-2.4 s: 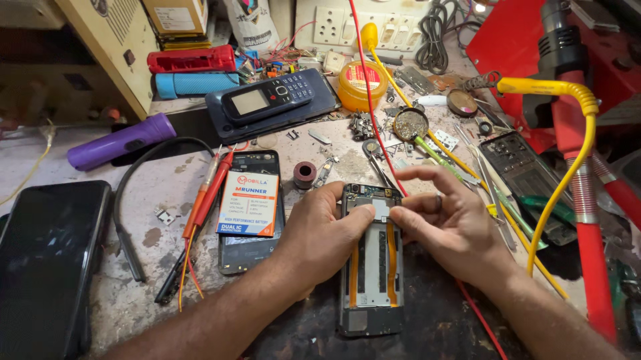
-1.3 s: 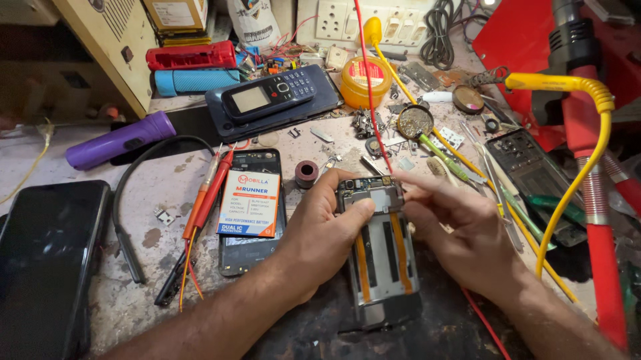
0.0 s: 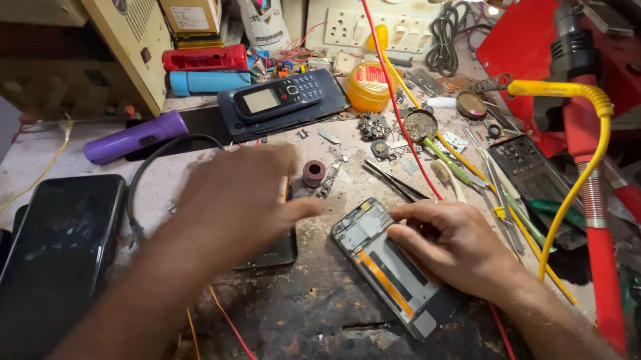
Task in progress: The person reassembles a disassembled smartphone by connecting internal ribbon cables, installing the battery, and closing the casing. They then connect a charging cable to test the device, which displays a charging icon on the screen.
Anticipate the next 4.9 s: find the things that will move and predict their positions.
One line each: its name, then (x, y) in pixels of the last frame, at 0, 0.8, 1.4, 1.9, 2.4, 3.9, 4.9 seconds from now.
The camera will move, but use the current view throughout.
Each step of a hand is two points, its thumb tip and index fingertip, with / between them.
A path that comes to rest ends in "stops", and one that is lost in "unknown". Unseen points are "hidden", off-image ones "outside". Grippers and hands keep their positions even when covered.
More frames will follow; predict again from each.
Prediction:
opened smartphone: (393, 266) (397, 271) (429, 251) (422, 209) (422, 209) (422, 209) (440, 248)
white and orange phone battery: (284, 190) (277, 201) (316, 151) (403, 230) (393, 252) (385, 278) (459, 220)
left hand: (325, 215)/(289, 182) (283, 243)/(245, 207) (288, 156)/(286, 162) (386, 246)/(405, 221) (378, 274)/(401, 239) (390, 235)/(394, 247) (401, 234)/(415, 189)
right hand: (394, 232)/(392, 215) (412, 219)/(411, 207) (425, 281)/(437, 225) (435, 224)/(425, 210) (428, 243)/(417, 224) (416, 263)/(413, 201) (485, 244)/(458, 209)

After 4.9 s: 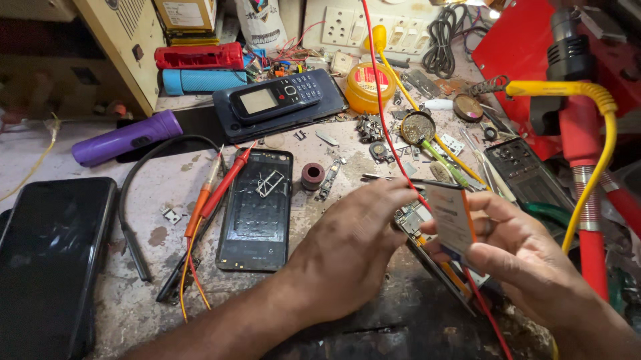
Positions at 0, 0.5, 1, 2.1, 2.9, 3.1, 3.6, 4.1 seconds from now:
opened smartphone: (437, 255) (453, 267) (438, 272) (385, 246) (370, 243) (369, 239) (365, 238) (363, 240)
white and orange phone battery: (454, 224) (478, 230) (470, 339) (422, 231) (396, 242) (394, 241) (388, 235) (386, 235)
left hand: (397, 239)/(412, 194) (411, 291)/(419, 236) (404, 295)/(392, 257) (357, 271)/(359, 194) (360, 272)/(355, 207) (358, 274)/(348, 223) (357, 278)/(346, 236) (355, 276)/(345, 242)
right hand: (480, 250)/(453, 213) (490, 264)/(484, 223) outside/(485, 335) (425, 269)/(421, 218) (409, 286)/(402, 228) (401, 286)/(402, 230) (393, 274)/(381, 244) (389, 273)/(376, 247)

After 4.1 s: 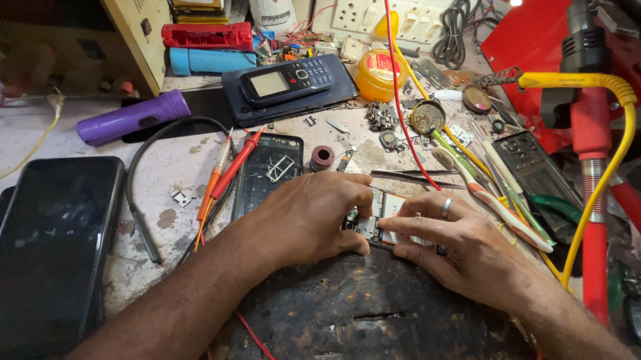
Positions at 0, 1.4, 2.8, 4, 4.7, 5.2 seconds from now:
right hand: (399, 253)/(386, 228) (397, 254)/(386, 228) (393, 251)/(385, 226) (394, 261)/(385, 223) (399, 249)/(384, 226) (413, 254)/(400, 227)

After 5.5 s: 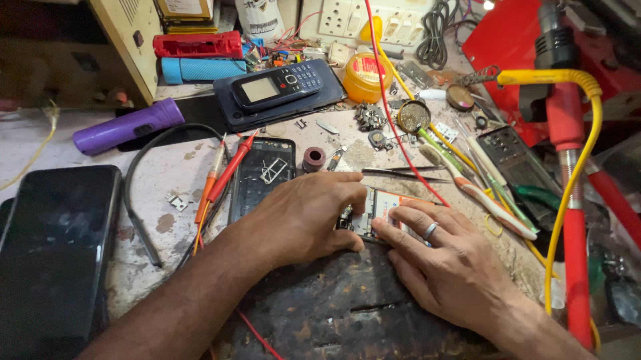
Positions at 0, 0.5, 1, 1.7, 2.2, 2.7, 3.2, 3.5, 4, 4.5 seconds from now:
opened smartphone: (375, 215) (399, 220) (404, 201) (409, 130) (420, 218) (403, 233) (403, 232) (408, 234) (406, 235) (400, 231)
white and orange phone battery: (393, 215) (406, 219) (418, 201) (413, 124) (431, 219) (408, 231) (408, 231) (410, 232) (412, 234) (407, 232)
left hand: (356, 253)/(348, 216) (377, 260)/(382, 222) (389, 234)/(386, 186) (373, 159)/(332, 138) (392, 249)/(361, 193) (375, 263)/(377, 212) (376, 264)/(377, 218) (394, 271)/(403, 216) (393, 271)/(410, 239) (372, 266)/(377, 193)
right hand: (395, 256)/(377, 224) (463, 242)/(459, 223) (497, 230)/(502, 207) (340, 254)/(337, 183) (463, 237)/(450, 206) (479, 246)/(471, 208) (476, 259)/(471, 244) (461, 262)/(470, 230) (435, 281)/(449, 218) (406, 280)/(415, 239)

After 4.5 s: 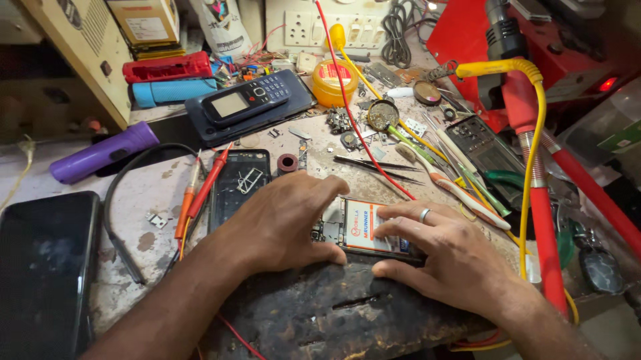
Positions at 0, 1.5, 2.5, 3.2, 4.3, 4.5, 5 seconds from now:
opened smartphone: (366, 227) (356, 184) (332, 145) (325, 141) (326, 149) stops
red charging cable: (406, 193) (406, 193) (406, 193) (415, 198) (459, 238) stops
left hand: (342, 264)/(341, 193) (352, 178)/(347, 154) (346, 189)/(335, 148) (333, 162)/(335, 150) (338, 166)/(338, 163) (341, 170)/(346, 166) (343, 176)/(332, 157)
right hand: (376, 273)/(381, 234) (369, 210)/(361, 196) (415, 272)/(418, 250) (443, 225)/(438, 205) (379, 211)/(370, 195) (374, 214)/(366, 203) (371, 215)/(368, 209)

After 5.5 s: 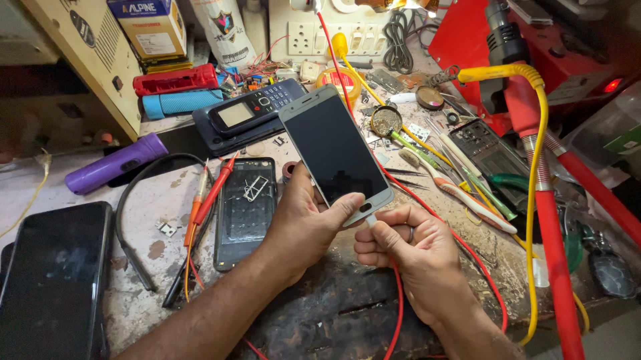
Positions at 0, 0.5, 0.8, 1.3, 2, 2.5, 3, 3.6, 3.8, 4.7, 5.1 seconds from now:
opened smartphone: (335, 156) (335, 153) (337, 153) (334, 158) (344, 165) (345, 165) (346, 166) (349, 168) (351, 170) stops
red charging cable: (463, 246) (461, 243) (461, 242) (424, 203) (422, 210) (408, 195) stops
left hand: (361, 198)/(343, 166) (362, 198)/(345, 161) (362, 199)/(345, 161) (352, 197)/(339, 158) (355, 206)/(346, 164) (356, 206)/(346, 162) (355, 208)/(345, 169) (357, 210)/(350, 170) (356, 212)/(351, 170) (351, 217)/(352, 167) (340, 222)/(354, 165)
right hand: (377, 225)/(374, 220) (377, 224)/(377, 220) (376, 225)/(375, 219) (374, 238)/(372, 227) (369, 247)/(370, 236) (384, 232)/(383, 235) (392, 222)/(387, 206) (390, 223)/(377, 213) (391, 223)/(379, 219) stops

